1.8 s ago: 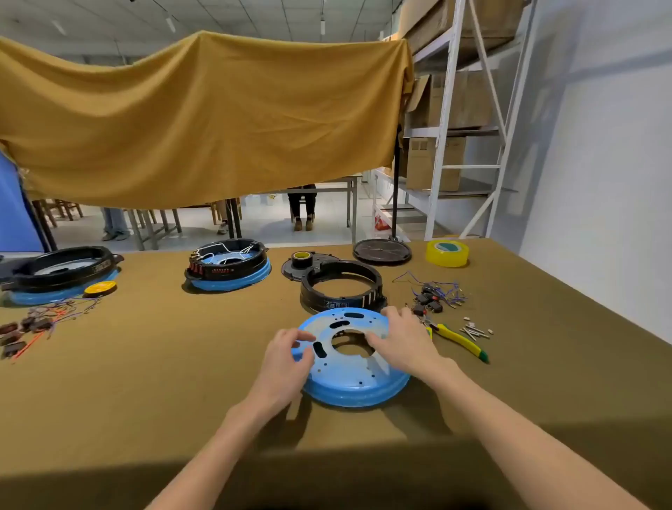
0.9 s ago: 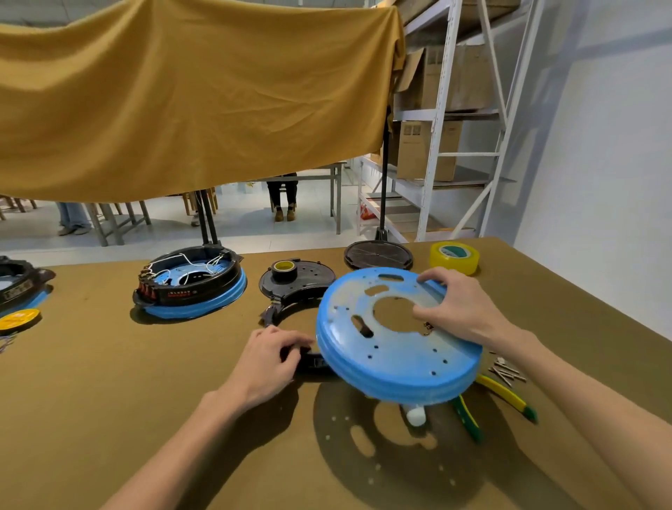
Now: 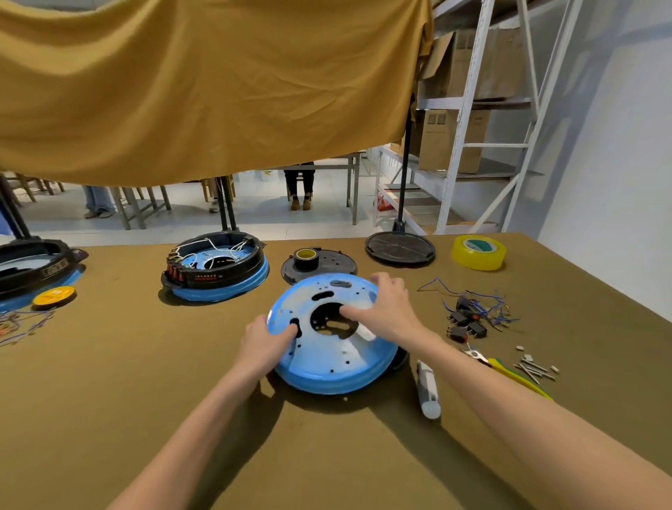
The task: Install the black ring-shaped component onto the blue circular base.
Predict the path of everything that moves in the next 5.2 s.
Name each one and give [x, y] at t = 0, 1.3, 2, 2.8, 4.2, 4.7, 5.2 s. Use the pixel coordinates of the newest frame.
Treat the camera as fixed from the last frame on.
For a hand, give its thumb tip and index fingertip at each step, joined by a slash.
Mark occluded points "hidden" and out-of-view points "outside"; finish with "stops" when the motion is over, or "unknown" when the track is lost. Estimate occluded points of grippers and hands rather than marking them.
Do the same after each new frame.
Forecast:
blue circular base: [332, 331] [275, 310] [254, 323] [359, 369] [359, 369] [372, 376] [365, 367]
black plastic ring: [341, 342] [346, 334] [399, 288] [352, 342] [370, 349] [377, 369] [367, 355]
left hand: [292, 320]/[279, 317] [225, 332]/[234, 331] [207, 340]/[218, 339] [288, 331]/[280, 321] [303, 332]/[304, 327] [307, 332]/[315, 323] [299, 325]/[305, 317]
right hand: [341, 304]/[370, 278] [369, 320]/[396, 308] [451, 299]/[456, 301] [404, 324]/[410, 322] [400, 302]/[394, 308] [416, 318]/[412, 323] [400, 302]/[395, 298]

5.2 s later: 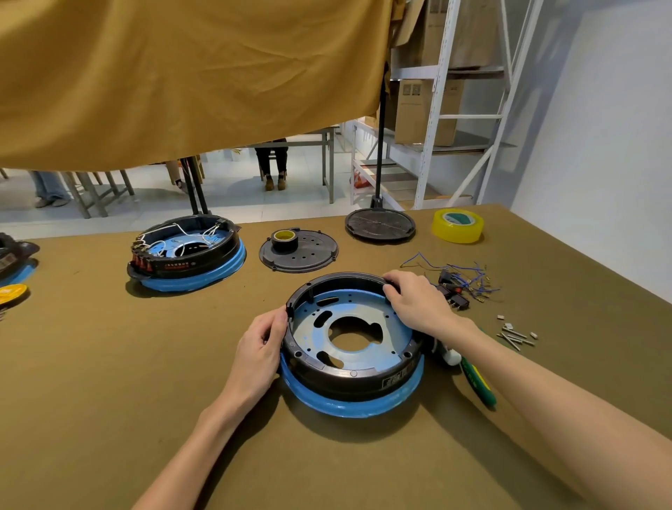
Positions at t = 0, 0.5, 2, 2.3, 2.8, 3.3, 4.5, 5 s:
black plastic ring: [354, 335] [352, 333] [355, 335] [353, 332] [352, 331] [350, 329] [338, 338] [338, 335]
left hand: [281, 310]/[287, 301] [280, 305]/[287, 298] [284, 308]/[286, 299] [283, 310]/[284, 299] [280, 313]/[279, 302] [275, 326]/[277, 304] [250, 320]/[258, 312] [248, 323]/[254, 310]
right hand: [385, 280]/[379, 277] [386, 279]/[380, 276] [389, 287]/[386, 287] [384, 283]/[381, 280] [378, 281]/[375, 276] [398, 301]/[400, 303] [349, 296]/[360, 288] [361, 278]/[355, 274]

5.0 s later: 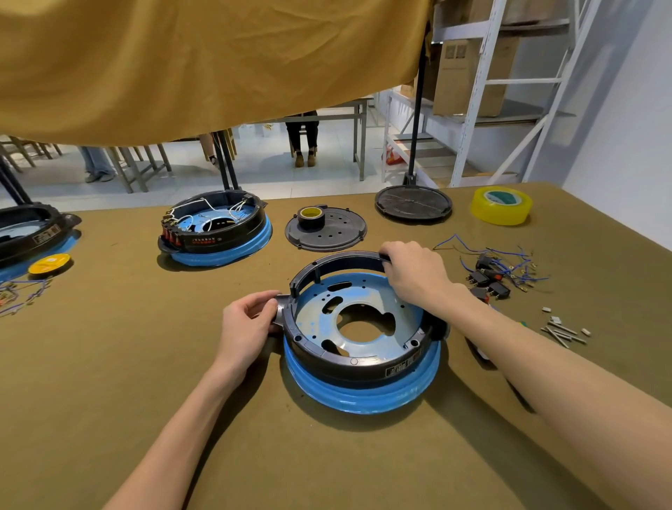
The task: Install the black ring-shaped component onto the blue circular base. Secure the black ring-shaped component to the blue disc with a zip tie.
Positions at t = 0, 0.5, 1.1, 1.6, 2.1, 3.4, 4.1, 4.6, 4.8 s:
left hand: [271, 302]/[278, 289] [275, 300]/[283, 289] [331, 298]/[332, 274] [322, 301]/[329, 281] [295, 298]/[292, 271] [288, 294]/[285, 279] [293, 295]/[273, 271] [426, 305]/[413, 264] [429, 304]/[413, 262]
right hand: [389, 260]/[384, 256] [393, 261]/[388, 261] [399, 268]/[410, 292] [401, 266]/[410, 291] [397, 270]/[411, 295] [393, 267]/[412, 294] [391, 268]/[399, 293] [499, 286]/[493, 291] [525, 279]/[527, 292]

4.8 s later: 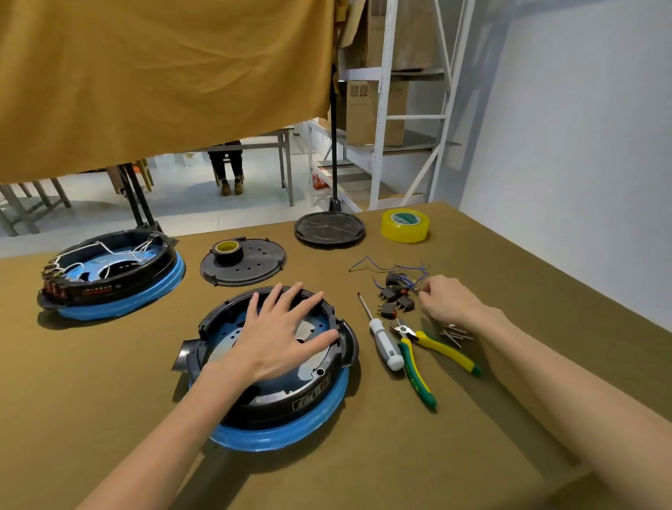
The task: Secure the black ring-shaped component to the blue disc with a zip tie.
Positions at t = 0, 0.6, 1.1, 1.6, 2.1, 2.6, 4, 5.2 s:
blue circular base: [273, 373] [273, 373] [273, 373] [273, 373] [273, 373] [273, 373] [263, 370] [254, 342]
black plastic ring: [270, 358] [270, 358] [270, 358] [270, 358] [270, 358] [270, 358] [262, 354] [253, 325]
small metal nut: hidden hidden [337, 280] [300, 285] [315, 293] hidden hidden hidden
left hand: [334, 329]/[323, 289] [332, 325]/[319, 290] [309, 291]/[314, 272] [297, 285]/[300, 281] [312, 291]/[317, 286] [307, 300]/[318, 287] [278, 342]/[270, 345] [326, 347]/[307, 298]
right hand: [422, 291]/[426, 302] [448, 309]/[444, 307] [336, 279]/[338, 265] [306, 280]/[307, 272] [323, 295]/[317, 296] [323, 294]/[320, 297] [317, 323]/[329, 328] [308, 311]/[329, 336]

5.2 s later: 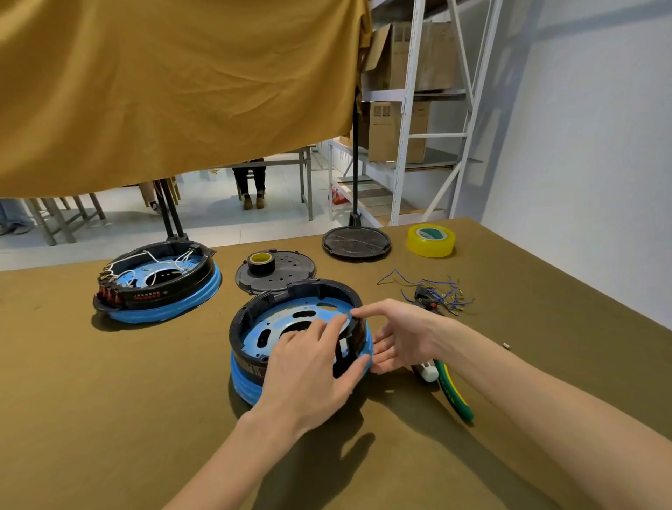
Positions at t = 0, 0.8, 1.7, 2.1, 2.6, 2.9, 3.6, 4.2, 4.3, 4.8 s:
blue circular base: [300, 347] [295, 297] [302, 359] [335, 364] [339, 376] [341, 383] [341, 387] [332, 381] [332, 380] [328, 377]
black plastic ring: [298, 330] [297, 258] [215, 376] [246, 385] [244, 387] [246, 399] [246, 407] [243, 397] [243, 401] [317, 454]
left hand: [368, 354]/[348, 307] [331, 285]/[303, 235] [246, 313]/[256, 332] [271, 329]/[276, 342] [275, 339]/[281, 347] [270, 337]/[272, 366] [268, 348]/[284, 341] [278, 328]/[281, 302] [279, 330]/[289, 307] [274, 334]/[292, 312]
right hand: [346, 319]/[363, 346] [340, 243]/[337, 263] [307, 320]/[316, 281] [343, 292]/[341, 289] [349, 299]/[349, 298] [350, 307]/[349, 305] [313, 309]/[301, 303] [366, 284]/[363, 287] [403, 294]/[400, 294] [478, 340]/[474, 329]

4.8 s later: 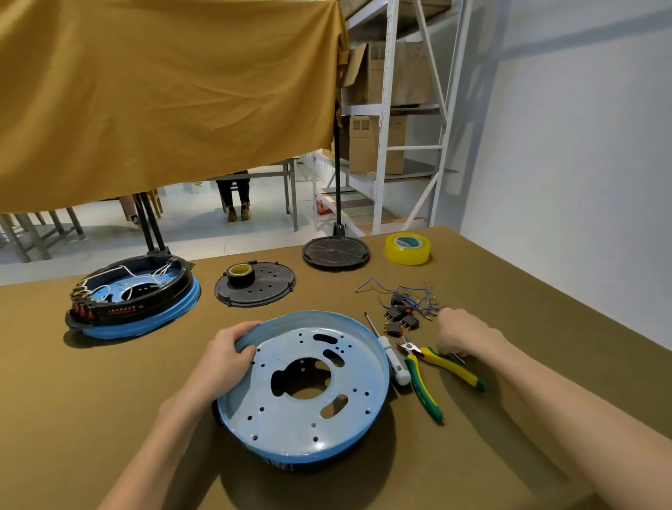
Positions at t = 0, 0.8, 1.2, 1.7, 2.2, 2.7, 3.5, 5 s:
blue circular base: [304, 385] [305, 384] [310, 389] [313, 390] [314, 387] [312, 389] [317, 390] [335, 383]
black plastic ring: [294, 463] [294, 465] [220, 417] [222, 413] [222, 413] [221, 415] [227, 418] [313, 458]
long silver screw: hidden hidden hidden hidden [280, 279] [259, 342] [252, 349] [270, 356]
left hand: [250, 344]/[269, 321] [252, 343]/[266, 322] [251, 348]/[264, 323] [238, 335]/[255, 329] [243, 336]/[257, 360] [244, 349]/[255, 356] [250, 367]/[252, 375] [250, 363]/[268, 374]
right hand: [449, 343]/[445, 333] [362, 300]/[352, 305] [286, 321]/[273, 327] [259, 332]/[249, 331] [287, 269]/[285, 268] [259, 329]/[263, 327] [257, 343]/[248, 344] [290, 351]/[311, 354]

